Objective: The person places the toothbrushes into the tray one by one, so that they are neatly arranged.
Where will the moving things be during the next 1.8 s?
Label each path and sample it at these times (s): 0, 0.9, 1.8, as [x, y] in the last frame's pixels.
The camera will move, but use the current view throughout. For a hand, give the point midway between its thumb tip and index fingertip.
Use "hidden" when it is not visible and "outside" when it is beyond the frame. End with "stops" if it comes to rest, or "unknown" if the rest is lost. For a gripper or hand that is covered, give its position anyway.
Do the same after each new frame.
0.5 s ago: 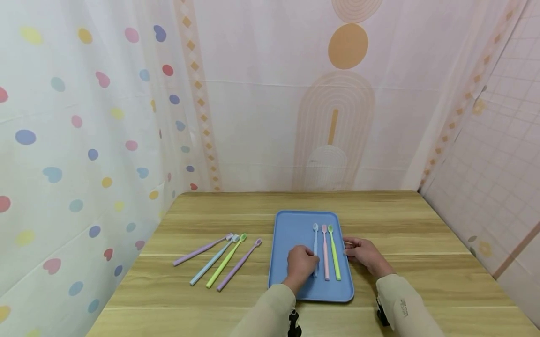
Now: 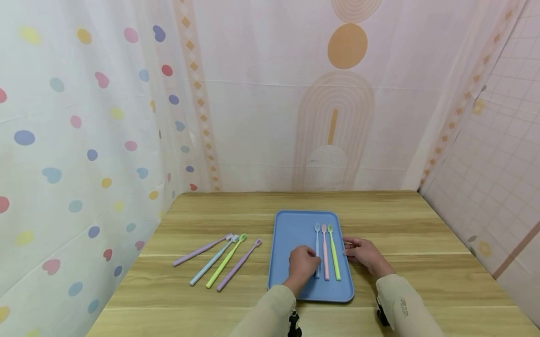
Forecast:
left hand: [305, 257] [298, 247] [273, 227]

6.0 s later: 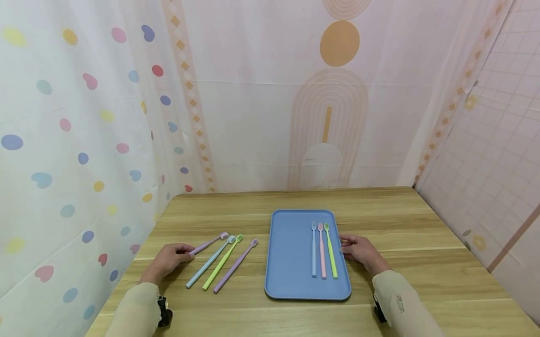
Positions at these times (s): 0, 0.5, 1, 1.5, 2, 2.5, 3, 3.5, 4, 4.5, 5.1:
purple toothbrush: [199, 249] [197, 238] [212, 226] [232, 222] [244, 224] [260, 227] [278, 230] [294, 237] [300, 245] [303, 247] [305, 249]
left hand: [183, 253] [183, 241] [201, 228] [219, 224] [232, 224] [249, 227] [266, 231] [281, 238] [287, 246] [289, 251] [292, 253]

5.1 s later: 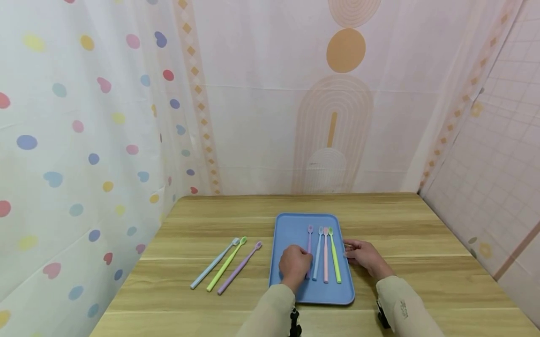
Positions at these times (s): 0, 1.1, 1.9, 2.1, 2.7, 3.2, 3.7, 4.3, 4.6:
left hand: [296, 256] [289, 241] [251, 231] [239, 230] [223, 233] [211, 243] [203, 256] [204, 261] [204, 263]

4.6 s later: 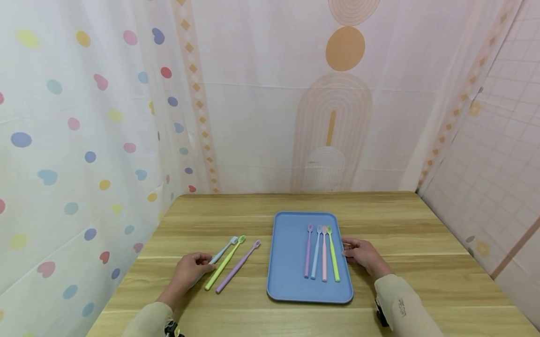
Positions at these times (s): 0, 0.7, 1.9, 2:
light blue toothbrush: [213, 261] [209, 253] [248, 235] [252, 234]
left hand: [202, 262] [199, 254] [237, 235] [241, 234]

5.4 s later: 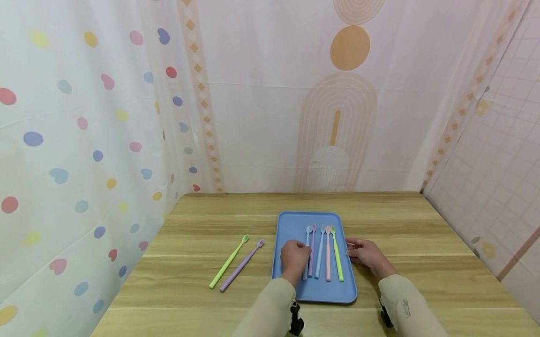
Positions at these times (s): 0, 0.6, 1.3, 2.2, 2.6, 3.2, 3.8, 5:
lime green toothbrush: [229, 261] [229, 261] [229, 261] [229, 261] [229, 261] [230, 260] [230, 260] [234, 245]
left hand: [294, 247] [290, 240] [266, 227] [227, 234] [220, 245] [221, 254] [222, 257] [225, 243]

